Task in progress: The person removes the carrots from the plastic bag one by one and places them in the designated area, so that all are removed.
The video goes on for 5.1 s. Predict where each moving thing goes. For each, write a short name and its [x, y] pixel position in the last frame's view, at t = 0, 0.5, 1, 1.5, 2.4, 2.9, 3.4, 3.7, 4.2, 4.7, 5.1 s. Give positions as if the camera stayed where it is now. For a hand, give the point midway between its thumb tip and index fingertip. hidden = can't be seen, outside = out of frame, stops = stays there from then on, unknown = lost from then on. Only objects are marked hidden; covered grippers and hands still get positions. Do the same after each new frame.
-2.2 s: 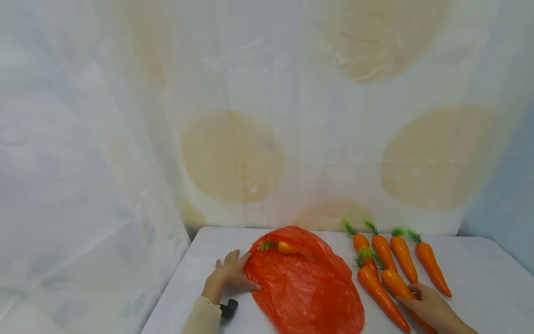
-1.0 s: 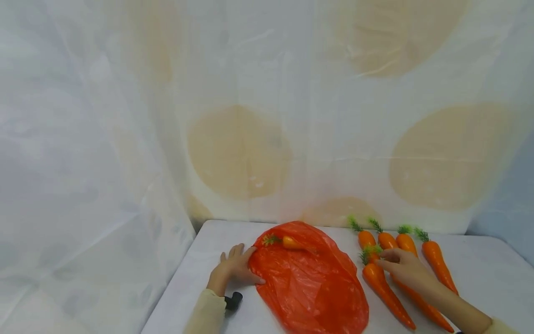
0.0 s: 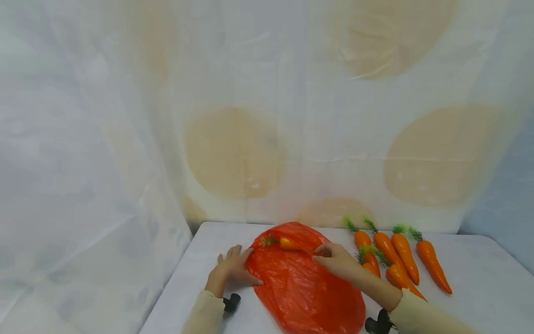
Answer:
orange carrot with green top: [291, 245] [291, 245] [291, 245] [294, 241] [291, 252] [294, 254] [298, 254] [302, 254] [297, 269] [295, 271] [296, 266]
right hand: [315, 256] [302, 257] [304, 246] [305, 241] [296, 260] [297, 260] [302, 261] [306, 263] [304, 275] [301, 276] [301, 269]

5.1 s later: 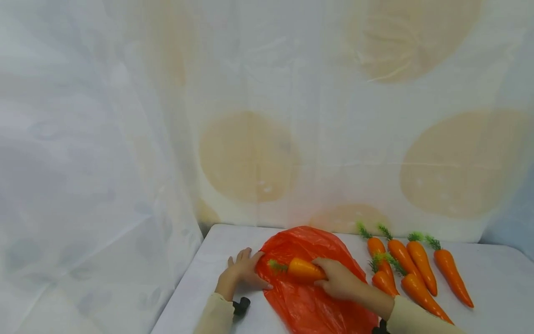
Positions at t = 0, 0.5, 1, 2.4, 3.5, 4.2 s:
orange carrot with green top: [308, 271] [317, 265] [323, 260] [353, 262] [385, 271] [423, 281]
right hand: [313, 275] [321, 272] [326, 269] [352, 267] [386, 275] [422, 284]

